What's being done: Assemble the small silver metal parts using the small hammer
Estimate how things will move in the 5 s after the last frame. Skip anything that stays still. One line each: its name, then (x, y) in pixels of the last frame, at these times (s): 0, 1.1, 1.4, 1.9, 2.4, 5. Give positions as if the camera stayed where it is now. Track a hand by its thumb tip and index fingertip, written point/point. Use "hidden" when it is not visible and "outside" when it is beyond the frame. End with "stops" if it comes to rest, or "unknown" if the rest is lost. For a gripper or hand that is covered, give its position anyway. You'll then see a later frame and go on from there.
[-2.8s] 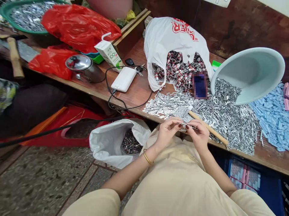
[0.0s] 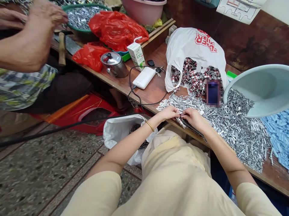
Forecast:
small wooden-handled hammer: (217, 136) (217, 136) (217, 136) (213, 130) (211, 133) (221, 135)
right hand: (182, 116)/(181, 118) (183, 116)/(181, 120) (183, 116)/(180, 120) (209, 127)/(211, 127) (201, 130)/(194, 120) (235, 130)/(233, 131)

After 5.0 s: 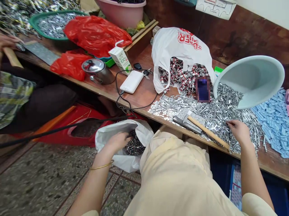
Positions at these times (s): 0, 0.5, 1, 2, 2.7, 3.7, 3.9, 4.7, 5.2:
red and silver metal clasp: hidden hidden hidden hidden (183, 116) (184, 119) (185, 120) (184, 125) (185, 124)
right hand: (228, 124)/(226, 125) (220, 121)/(220, 122) (222, 121)/(223, 125) (205, 111)/(202, 108) (187, 113)/(185, 116) (188, 118)/(185, 120) (188, 120)/(186, 120) (189, 127)/(184, 122) (189, 126)/(186, 123)

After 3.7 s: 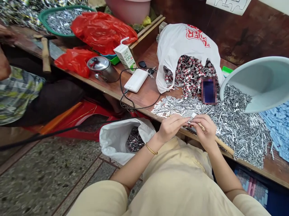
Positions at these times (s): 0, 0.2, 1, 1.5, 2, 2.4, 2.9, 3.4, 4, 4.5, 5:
red and silver metal clasp: (189, 123) (190, 124) (188, 129) (190, 128) (173, 122) (175, 123) (176, 120) (177, 122) stops
left hand: (185, 124)/(192, 119) (185, 123)/(192, 122) (184, 128)/(189, 128) (187, 128)/(190, 127) (174, 119)/(172, 119) (175, 120)/(174, 120) (176, 118)/(175, 119) (175, 119)/(174, 120) (176, 118)/(174, 120) (178, 118)/(174, 120) (175, 118)/(174, 120)
right hand: (192, 122)/(189, 124) (192, 123)/(190, 124) (193, 131)/(189, 126) (193, 130)/(190, 127) (232, 124)/(230, 126) (231, 123)/(229, 124) (211, 119)/(211, 118) (192, 119)/(193, 120) (183, 119)/(179, 119) stops

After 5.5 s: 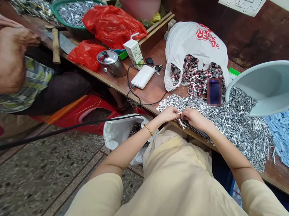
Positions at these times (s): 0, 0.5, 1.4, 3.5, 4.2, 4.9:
left hand: (181, 117)/(178, 118) (180, 117)/(178, 119) (180, 118)/(179, 119) (180, 116)/(181, 118) (186, 122)/(185, 110) (191, 118)/(195, 115)
right hand: (187, 117)/(182, 120) (185, 117)/(183, 117) (184, 115)/(184, 115) (202, 125)/(196, 116) (226, 123)/(225, 124) (221, 121)/(219, 123)

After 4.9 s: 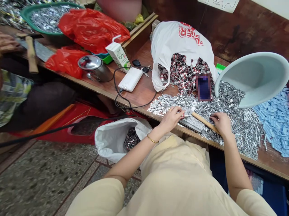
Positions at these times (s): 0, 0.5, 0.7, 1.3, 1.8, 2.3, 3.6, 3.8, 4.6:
red and silver metal clasp: (185, 115) (183, 116) (180, 115) (180, 116) (179, 117) (180, 117) (182, 117) (182, 119) (175, 123)
left hand: (182, 116)/(186, 113) (182, 118)/(182, 115) (179, 116)/(179, 114) (179, 115)/(180, 114) (178, 117)/(179, 114) (178, 116)/(179, 112) (179, 117)/(182, 118) (180, 119)/(183, 120) (176, 120)/(175, 121)
right hand: (213, 116)/(211, 118) (190, 114)/(186, 115) (185, 114)/(181, 116) (184, 115)/(180, 117) (182, 114)/(181, 118) (183, 116)/(181, 119) (185, 118)/(183, 118) (186, 119)/(183, 118) (212, 117)/(210, 118)

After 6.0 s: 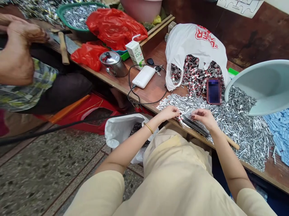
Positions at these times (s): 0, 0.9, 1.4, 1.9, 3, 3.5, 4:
right hand: (191, 116)/(192, 116) (183, 115)/(183, 118) (182, 115)/(183, 117) (183, 114)/(182, 116) (197, 126)/(192, 117) (199, 125)/(194, 116) (199, 124)/(195, 116)

